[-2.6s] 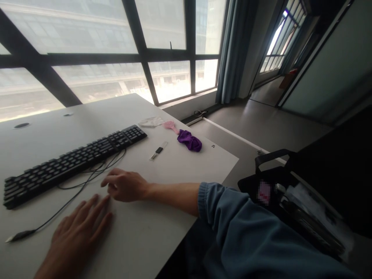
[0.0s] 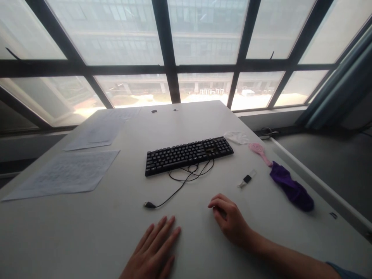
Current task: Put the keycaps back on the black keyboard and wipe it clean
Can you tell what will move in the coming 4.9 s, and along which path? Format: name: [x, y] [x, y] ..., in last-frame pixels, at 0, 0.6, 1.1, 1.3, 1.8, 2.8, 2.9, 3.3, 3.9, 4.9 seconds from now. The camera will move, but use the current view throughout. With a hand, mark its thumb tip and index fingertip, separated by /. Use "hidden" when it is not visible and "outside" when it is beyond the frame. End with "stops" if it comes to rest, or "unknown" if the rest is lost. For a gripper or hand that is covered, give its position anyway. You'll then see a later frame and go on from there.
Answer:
black wired keyboard: [190, 155] [190, 155] [190, 155] [190, 155] [190, 155] [188, 157] [189, 157] [186, 176] [185, 185] [171, 218]
left hand: [170, 254]/[181, 230] [170, 254]/[180, 231] [169, 254]/[180, 232] [168, 253]/[180, 231] [168, 250]/[180, 229] [144, 165]/[145, 163] [143, 166]/[146, 164] [133, 190]/[133, 181] [168, 233]/[176, 224] [119, 242]/[128, 226]
right hand: [215, 210]/[209, 211] [216, 212]/[209, 212] [215, 210]/[209, 212] [215, 210]/[209, 212] [221, 202]/[214, 192] [227, 146]/[227, 143] [228, 146]/[228, 144] [230, 163]/[231, 160] [178, 204]/[162, 171] [174, 222]/[145, 186]

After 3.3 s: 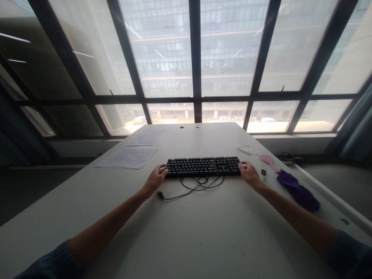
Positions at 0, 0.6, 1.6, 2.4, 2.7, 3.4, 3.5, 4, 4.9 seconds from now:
black wired keyboard: [203, 167] [202, 170] [194, 175] [193, 184] [191, 183] [199, 185] stops
white cleaning wipe: [249, 150] [249, 150] [249, 150] [249, 150] [249, 150] [249, 150] [244, 150] [214, 151] [160, 184]
left hand: [168, 169]/[167, 165] [188, 198]/[193, 196] [156, 197]/[162, 190] [158, 191]/[156, 177] [178, 204]/[184, 182] [160, 172]/[161, 165] [153, 168]/[154, 165] [151, 171]/[155, 172] [152, 171]/[157, 173]
right hand: [240, 164]/[241, 164] [196, 185]/[187, 161] [193, 190]/[179, 161] [191, 166]/[191, 156] [188, 160]/[189, 166] [229, 148]/[230, 146] [233, 149]/[234, 146] [213, 149]/[213, 151] [146, 202]/[151, 186]

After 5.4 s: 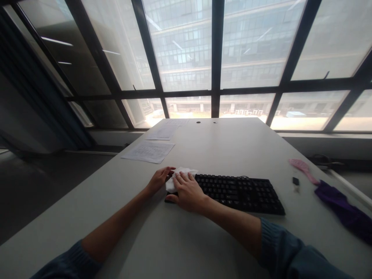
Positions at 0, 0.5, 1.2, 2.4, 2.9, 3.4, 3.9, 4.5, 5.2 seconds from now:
left hand: [171, 167]/[176, 170] [171, 167]/[176, 171] [171, 167]/[176, 170] [177, 174]/[178, 173] [175, 172]/[177, 174] stops
right hand: [166, 196]/[172, 177] [167, 193]/[171, 177] [167, 193]/[170, 181] [168, 193]/[172, 177] [169, 191]/[171, 178] [170, 191]/[172, 179] [171, 187]/[177, 187] [171, 192]/[174, 184] [175, 188]/[176, 188]

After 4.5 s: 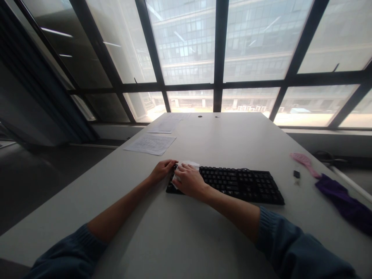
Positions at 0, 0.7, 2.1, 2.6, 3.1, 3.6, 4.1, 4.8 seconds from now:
white cleaning wipe: [185, 171] [185, 171] [186, 170] [186, 170] [186, 166] [181, 171] [177, 176] [180, 175]
left hand: [176, 161]/[178, 163] [176, 161]/[179, 164] [176, 162]/[179, 164] [176, 162]/[179, 165] [176, 162]/[179, 164] [175, 161]/[178, 164] [176, 161]/[178, 164] [171, 177]/[178, 171]
right hand: [172, 181]/[174, 175] [176, 178]/[177, 178] [177, 176]/[179, 179] [178, 176]/[179, 178] [183, 168]/[183, 171] [171, 183]/[169, 182] [168, 188]/[168, 186] [173, 189]/[171, 181]

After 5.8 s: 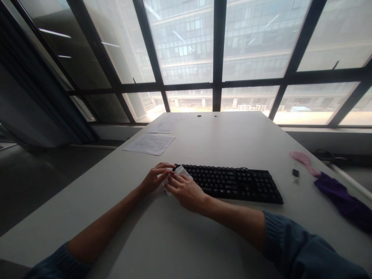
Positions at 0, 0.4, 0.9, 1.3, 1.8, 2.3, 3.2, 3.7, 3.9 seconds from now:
left hand: [170, 172]/[174, 174] [169, 172]/[174, 174] [167, 168]/[171, 160] [167, 167]/[173, 165] [168, 167]/[173, 167] [168, 167]/[173, 167] [168, 168]/[173, 167] [174, 179]/[181, 175] [174, 179]/[180, 177]
right hand: [173, 192]/[166, 185] [173, 192]/[166, 185] [173, 190]/[169, 187] [176, 188]/[173, 179] [173, 189]/[177, 174] [175, 188]/[176, 174] [175, 187]/[184, 169] stops

